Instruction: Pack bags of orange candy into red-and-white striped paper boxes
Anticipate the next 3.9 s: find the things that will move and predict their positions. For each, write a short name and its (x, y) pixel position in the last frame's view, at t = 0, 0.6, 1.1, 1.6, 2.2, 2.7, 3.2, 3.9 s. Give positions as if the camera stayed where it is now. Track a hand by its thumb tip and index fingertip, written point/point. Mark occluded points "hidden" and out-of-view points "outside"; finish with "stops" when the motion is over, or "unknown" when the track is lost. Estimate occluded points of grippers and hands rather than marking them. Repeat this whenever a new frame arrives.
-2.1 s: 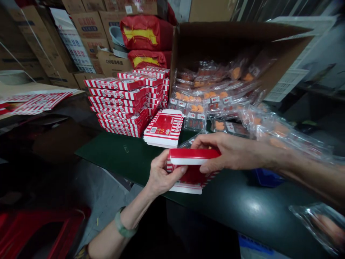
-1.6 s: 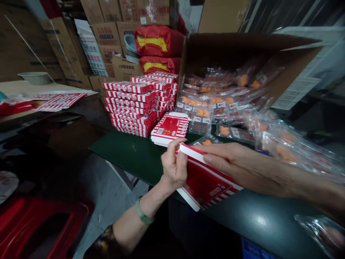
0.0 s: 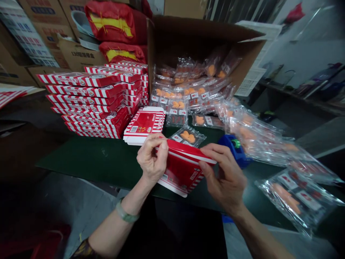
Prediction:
red-and-white striped paper box: (182, 167) (184, 159) (182, 159) (185, 161) (190, 163) (137, 175) (140, 165) (145, 158)
clear bag of orange candy: (186, 138) (186, 138) (186, 138) (186, 138) (186, 138) (186, 138) (186, 138) (176, 157)
left hand: (165, 145)/(167, 145) (174, 153)/(175, 145) (177, 150)/(177, 144) (174, 151)/(175, 146) (186, 172)/(190, 167) (93, 195)/(78, 197) (122, 172)/(105, 155) (138, 163)/(142, 166)
right hand: (205, 163)/(201, 154) (248, 150)/(246, 151) (249, 153)/(248, 153) (220, 159)/(222, 169) (192, 150)/(189, 180) (168, 173)/(171, 175) (166, 156)/(178, 136) (187, 152)/(192, 143)

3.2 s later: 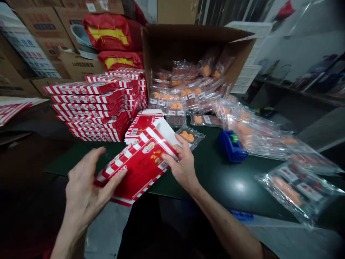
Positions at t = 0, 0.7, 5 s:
red-and-white striped paper box: (140, 164) (145, 159) (188, 170)
clear bag of orange candy: (188, 138) (176, 157) (192, 136)
left hand: (124, 172)/(108, 156) (138, 163)/(142, 166) (168, 143)/(163, 134)
right hand: (163, 155)/(174, 135) (186, 151)/(190, 142) (190, 127)/(189, 123)

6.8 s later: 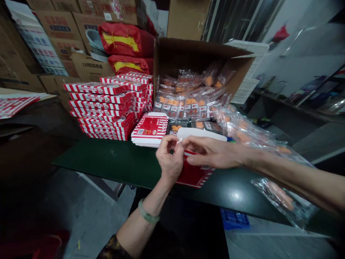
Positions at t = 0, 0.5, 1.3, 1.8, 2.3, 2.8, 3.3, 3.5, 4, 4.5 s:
red-and-white striped paper box: (195, 164) (199, 162) (198, 164) (201, 165) (198, 169) (202, 167) (197, 152) (196, 151) (196, 151) (202, 154)
left hand: (180, 144)/(179, 142) (180, 141)/(181, 144) (181, 141)/(177, 137) (187, 146)/(184, 145) (192, 145)/(191, 149) (194, 163)/(193, 154) (193, 153)/(193, 149) (192, 151)/(191, 147) (191, 152)/(190, 146) (199, 161)/(201, 159)
right hand: (187, 162)/(182, 155) (230, 157)/(232, 147) (219, 159)/(226, 152) (225, 156)/(224, 151) (216, 153)/(214, 155) (216, 169)/(216, 165) (243, 148)/(244, 151) (240, 147)/(240, 149) (235, 160)/(232, 161) (218, 150)/(221, 164)

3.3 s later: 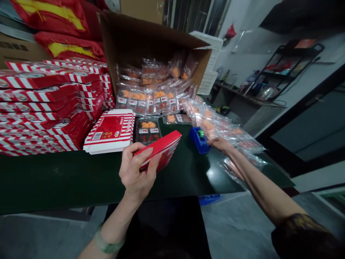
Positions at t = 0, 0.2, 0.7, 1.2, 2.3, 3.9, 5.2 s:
red-and-white striped paper box: (160, 153) (158, 151) (157, 152) (169, 151) (181, 167) (11, 33) (54, 66)
clear bag of orange candy: (243, 165) (243, 165) (243, 165) (243, 165) (243, 165) hidden (203, 188)
left hand: (156, 153)/(153, 151) (155, 152)/(151, 148) (154, 152)/(150, 147) (162, 162)/(162, 161) (174, 209)/(177, 219) (78, 38)/(80, 46) (190, 174)/(182, 160)
right hand: (209, 137)/(210, 139) (206, 136)/(206, 137) (203, 148)/(201, 149) (176, 148)/(182, 163) (186, 164)/(174, 169) (181, 154)/(179, 156) (203, 179)/(201, 180)

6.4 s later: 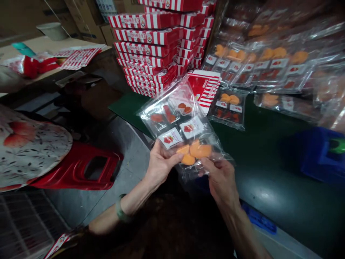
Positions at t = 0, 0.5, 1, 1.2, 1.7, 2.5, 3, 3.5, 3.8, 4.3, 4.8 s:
clear bag of orange candy: (182, 133) (175, 136) (184, 146) (189, 149) (191, 153) (195, 144) (204, 147) (201, 152) (209, 145) (198, 151) (197, 163)
left hand: (186, 154)/(172, 137) (181, 155)/(169, 140) (182, 160)/(178, 141) (187, 162)/(182, 143) (189, 163)/(183, 145) (195, 167)/(180, 137) (182, 160)/(178, 158) (180, 161)/(175, 162) (184, 163)/(180, 164) (179, 151)/(171, 147) (178, 161)/(172, 152)
right hand: (201, 157)/(203, 159) (198, 156)/(201, 157) (208, 159)/(212, 160) (209, 163)/(212, 161) (208, 167)/(217, 163) (194, 175)/(201, 152) (205, 169)/(207, 155) (210, 162)/(211, 167) (214, 162)/(214, 157) (208, 165)/(208, 153) (228, 147)/(233, 142)

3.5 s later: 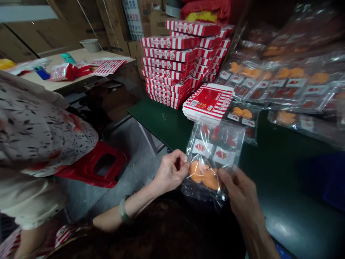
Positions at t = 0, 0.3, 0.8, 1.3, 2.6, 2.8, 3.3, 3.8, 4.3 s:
clear bag of orange candy: (211, 160) (220, 154) (209, 159) (208, 170) (214, 169) (213, 170) (218, 167) (227, 178) (211, 152)
left hand: (190, 166)/(185, 166) (194, 169)/(191, 169) (190, 156)/(183, 152) (189, 165)/(184, 156) (196, 160)/(191, 158) (201, 161)/(196, 159) (201, 161)/(198, 163) (217, 174)/(217, 163) (214, 162)/(211, 149)
right hand: (220, 171)/(221, 177) (224, 172)/(224, 167) (218, 173)/(219, 162) (241, 157)/(245, 154) (232, 176)/(234, 169) (233, 179)/(237, 166) (231, 174)/(235, 165) (258, 170)/(253, 160) (232, 203)/(223, 191)

